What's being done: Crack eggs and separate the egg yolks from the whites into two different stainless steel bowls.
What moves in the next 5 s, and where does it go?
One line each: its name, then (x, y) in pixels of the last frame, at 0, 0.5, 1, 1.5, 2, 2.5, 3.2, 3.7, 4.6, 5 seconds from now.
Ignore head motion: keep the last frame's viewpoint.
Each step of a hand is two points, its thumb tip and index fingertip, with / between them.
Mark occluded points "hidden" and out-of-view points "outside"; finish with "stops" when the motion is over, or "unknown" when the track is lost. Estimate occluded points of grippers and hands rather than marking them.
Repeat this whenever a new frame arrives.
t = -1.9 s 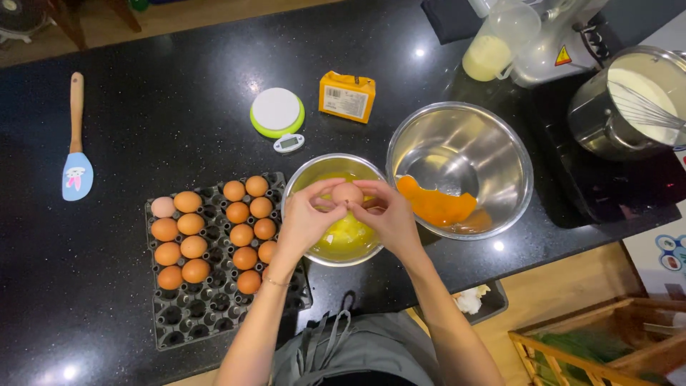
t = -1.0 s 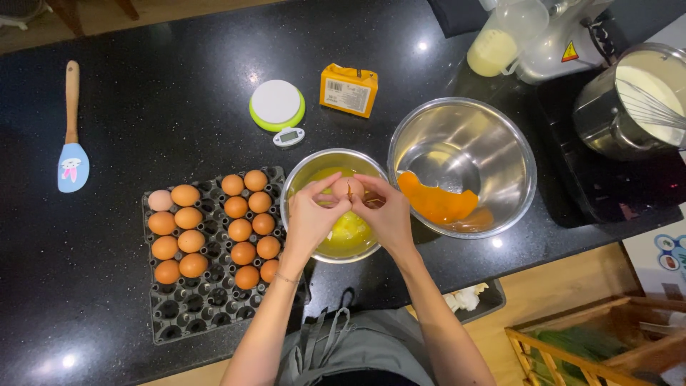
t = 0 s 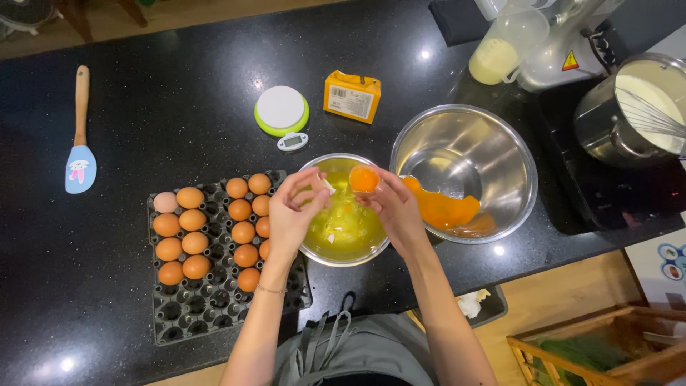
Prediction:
pale brown egg: (362, 180) (361, 179) (355, 179) (342, 181) (341, 184) (354, 182) (349, 181) (343, 182) stops
left hand: (326, 194)/(318, 167) (339, 201)/(328, 170) (345, 199)/(334, 170) (346, 200)/(326, 170) (339, 200)/(322, 169) (329, 204)/(316, 169) (342, 201)/(326, 173) (346, 200)/(324, 173) (338, 207)/(327, 175) (332, 202)/(321, 164)
right hand: (380, 183)/(370, 169) (379, 183)/(370, 167) (374, 184)/(371, 165) (368, 193)/(377, 161) (361, 195)/(360, 174) (369, 189)/(363, 171) (367, 186)/(364, 166) (352, 198)/(358, 165) stops

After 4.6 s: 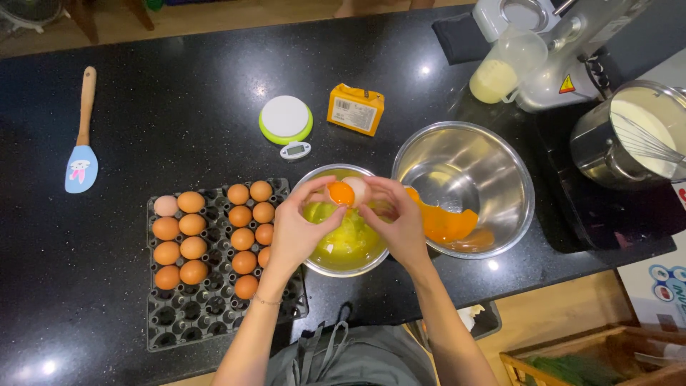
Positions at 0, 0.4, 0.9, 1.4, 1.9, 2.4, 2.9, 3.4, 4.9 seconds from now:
left hand: (344, 212)/(334, 180) (339, 206)/(330, 169) (321, 204)/(307, 171) (341, 204)/(329, 172) (349, 205)/(334, 174) (346, 204)/(328, 169) (343, 203)/(329, 169) (331, 206)/(320, 172) (343, 253)/(347, 227)
right hand: (361, 208)/(367, 180) (363, 203)/(365, 180) (369, 198)/(371, 175) (369, 197)/(370, 174) (356, 202)/(361, 169) (372, 203)/(381, 172) (361, 205)/(368, 178) (373, 197)/(373, 173) (377, 190)/(362, 180)

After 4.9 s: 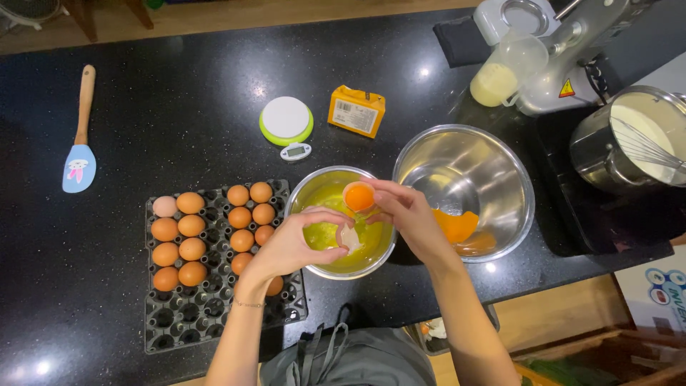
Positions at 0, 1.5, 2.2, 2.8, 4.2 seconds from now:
pale brown egg: (359, 197) (363, 216) (387, 238) hidden hidden
brown egg: (165, 279) hidden hidden (152, 273) (497, 286)
left hand: (343, 256)/(348, 230) (338, 229)/(323, 201) (224, 257)/(218, 240) (165, 273)/(139, 279) (339, 221)/(339, 203)
right hand: (378, 194)/(363, 183) (393, 223)/(389, 202) (382, 258)/(389, 244) (504, 318)/(519, 317) (498, 289)/(507, 276)

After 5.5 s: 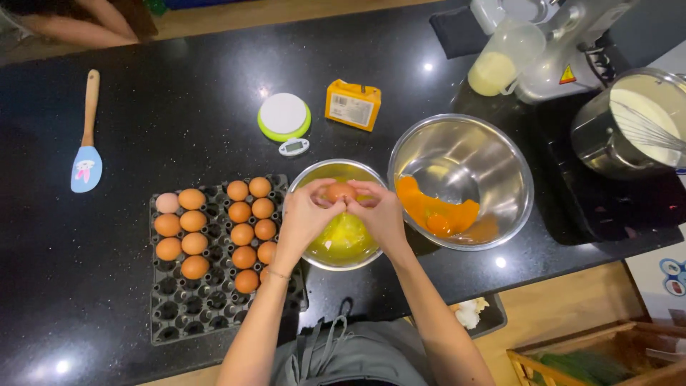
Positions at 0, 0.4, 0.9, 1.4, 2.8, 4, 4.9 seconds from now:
brown egg: (340, 193) (340, 194) (338, 192) (339, 186) (348, 180) (321, 178) (509, 222)
left hand: (343, 203)/(334, 183) (345, 202)/(333, 183) (338, 199)/(329, 180) (335, 195)/(326, 173) (344, 202)/(328, 177) (326, 195)/(306, 164) (459, 198)/(464, 191)
right hand: (346, 204)/(350, 184) (347, 201)/(350, 184) (349, 201)/(350, 182) (354, 203)/(358, 180) (359, 194)/(368, 169) (354, 218)/(360, 196) (509, 233)/(529, 222)

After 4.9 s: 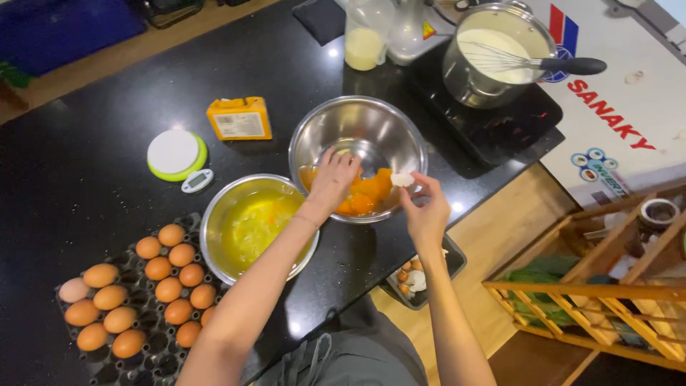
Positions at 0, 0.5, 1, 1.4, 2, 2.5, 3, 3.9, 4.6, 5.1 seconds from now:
brown egg: (402, 179) (305, 181) (236, 262) (272, 236) hidden hidden hidden hidden hidden hidden
brown egg: (129, 343) (129, 343) (129, 343) (129, 343) (129, 343) (123, 338) (292, 268) (331, 232) (245, 216) (243, 208)
left hand: (356, 172)/(357, 164) (302, 200)/(285, 181) (238, 279)/(217, 268) (216, 282)/(191, 260) (178, 333)/(151, 353) (135, 333)/(94, 355) (290, 286)/(261, 265) (275, 244)/(277, 219) (236, 229)/(229, 206) (234, 217)/(219, 196)
right hand: (403, 189)/(416, 173) (327, 192)/(334, 165) (232, 280)/(235, 246) (257, 257)/(264, 230) (424, 250)/(443, 244) (271, 259)/(269, 247) (290, 277)/(286, 258) (344, 226)/(332, 213) (243, 228)/(241, 204) (245, 218)/(240, 194)

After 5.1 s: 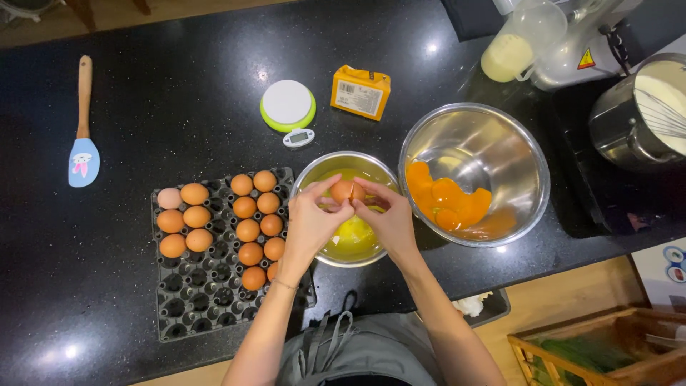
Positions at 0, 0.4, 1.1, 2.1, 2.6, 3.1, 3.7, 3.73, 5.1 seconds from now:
brown egg: (346, 192) (346, 186) (366, 185) (346, 189) (338, 186) (332, 184) (343, 180) (344, 180) (336, 184)
left hand: (349, 203)/(340, 176) (341, 198)/(334, 170) (319, 193)/(300, 167) (349, 207)/(331, 177) (345, 206)/(324, 172) (339, 206)/(320, 172) (347, 200)/(328, 168) (345, 201)/(326, 168) (340, 203)/(322, 171)
right hand: (354, 206)/(356, 180) (360, 205)/(363, 179) (370, 201)/(376, 174) (364, 204)/(364, 175) (374, 208)/(382, 181) (368, 194)/(377, 167) (356, 200)/(369, 171) (357, 199)/(369, 170) (355, 200)/(361, 169)

